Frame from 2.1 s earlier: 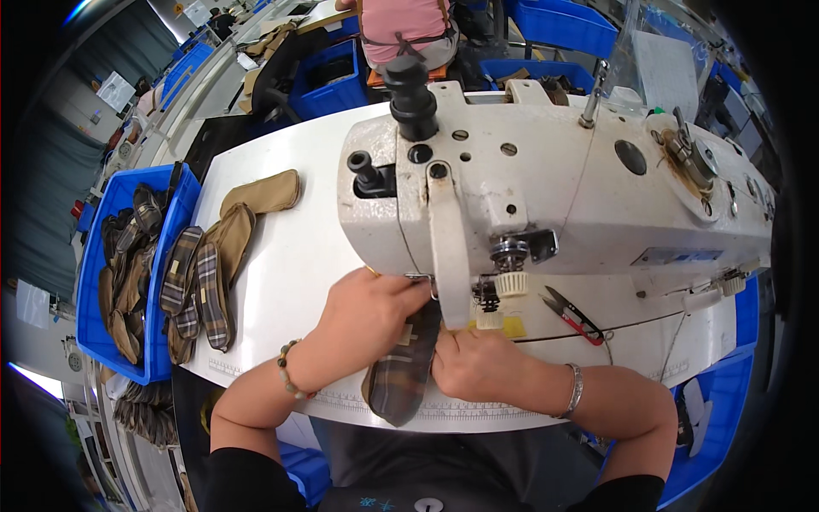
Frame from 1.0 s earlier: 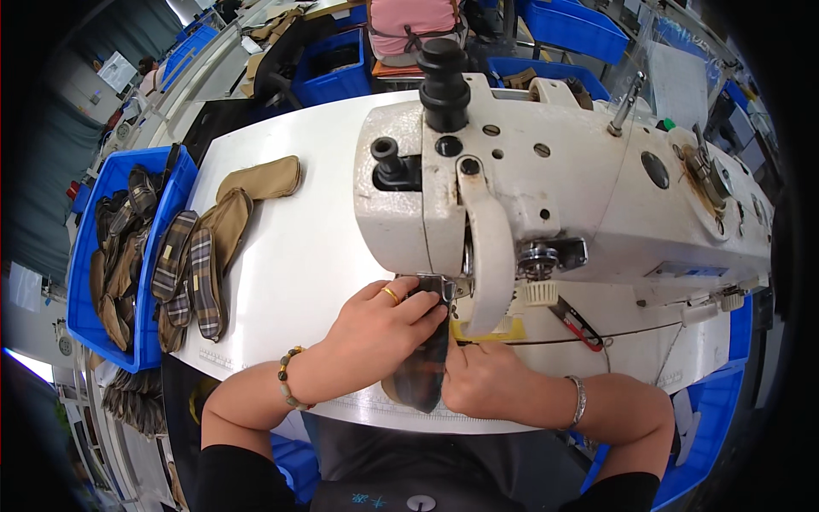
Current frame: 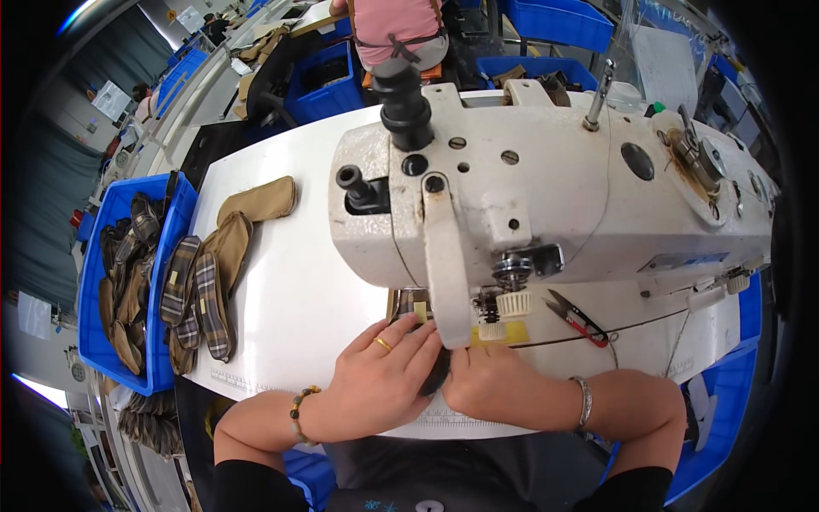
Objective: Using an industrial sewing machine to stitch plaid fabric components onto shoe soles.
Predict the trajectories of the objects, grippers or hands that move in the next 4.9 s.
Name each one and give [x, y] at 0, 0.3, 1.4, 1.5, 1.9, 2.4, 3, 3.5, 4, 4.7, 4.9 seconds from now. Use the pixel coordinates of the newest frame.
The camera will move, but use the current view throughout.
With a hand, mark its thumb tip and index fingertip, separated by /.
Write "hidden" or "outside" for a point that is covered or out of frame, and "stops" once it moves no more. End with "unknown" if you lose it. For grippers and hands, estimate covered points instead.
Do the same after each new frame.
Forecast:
plaid fabric piece with tan backing: [417, 323] [410, 314] [416, 285] [414, 281] [430, 297] [424, 296] [422, 295] [414, 280] [403, 250] [405, 240] [409, 247]
left hand: [414, 380]/[441, 331] [405, 378]/[437, 336] [427, 329]/[444, 302] [428, 340]/[445, 315] [418, 341]/[435, 313] [427, 343]/[439, 324] [426, 344]/[438, 324] [430, 333]/[446, 312] [425, 309]/[436, 293] [427, 290]/[420, 282] [417, 306]/[391, 290]
right hand: [464, 377]/[472, 371] [455, 384]/[462, 377] [466, 345]/[466, 334] [468, 348]/[464, 335] [462, 367]/[460, 349] [453, 368]/[456, 362] [457, 375]/[455, 359] [459, 365]/[452, 350] [468, 321]/[461, 309] [468, 302]/[463, 293] [459, 304]/[471, 302]

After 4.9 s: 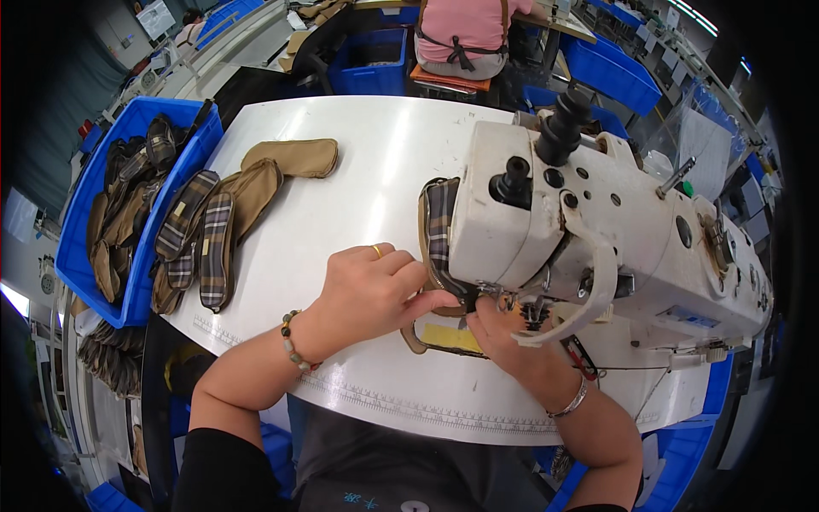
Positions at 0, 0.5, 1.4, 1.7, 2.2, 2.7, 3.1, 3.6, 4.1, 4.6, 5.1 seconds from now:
plaid fabric piece with tan backing: [442, 243] [434, 240] [427, 237] [440, 298] [449, 307] [448, 308] [416, 238] [417, 223] [409, 215] [391, 220] [384, 233]
left hand: [435, 302]/[417, 280] [461, 303]/[443, 292] [454, 309]/[462, 290] [453, 309]/[457, 289] [448, 313]/[455, 301] [448, 312]/[454, 297] [447, 312]/[453, 298] [454, 299]/[461, 283] [452, 290]/[459, 274] [447, 295]/[461, 275] [453, 282]/[466, 260]
right hand: [472, 310]/[484, 311] [475, 316]/[472, 303] [481, 332]/[473, 315] [466, 349]/[459, 330] [461, 350]/[451, 324] [465, 349]/[453, 325] [473, 337]/[468, 323] [480, 325]/[470, 305] [475, 329]/[463, 308] [464, 326]/[465, 329] [462, 335]/[445, 309]

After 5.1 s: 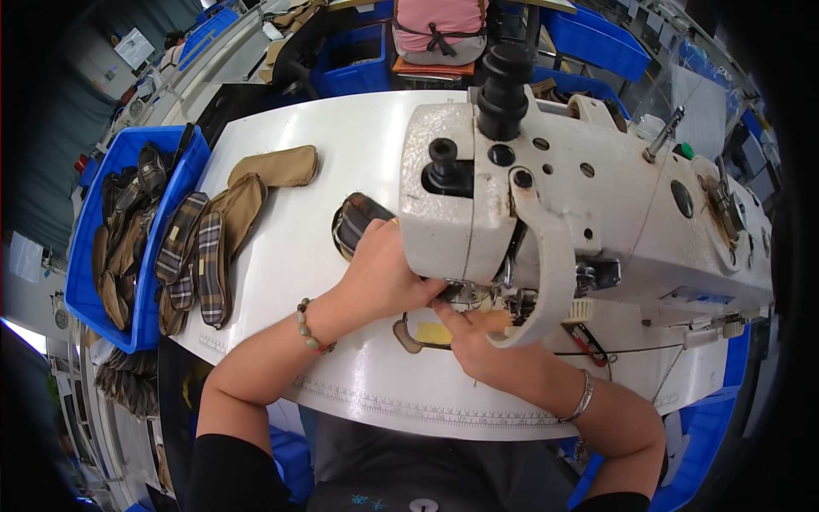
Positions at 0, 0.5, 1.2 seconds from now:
plaid fabric piece with tan backing: [369, 233] [350, 266] [361, 271]
left hand: [443, 276]/[455, 252] [442, 285]/[452, 266] [422, 318]/[448, 295]
right hand: [462, 329]/[442, 303] [459, 333]/[455, 323] [460, 329]/[454, 321]

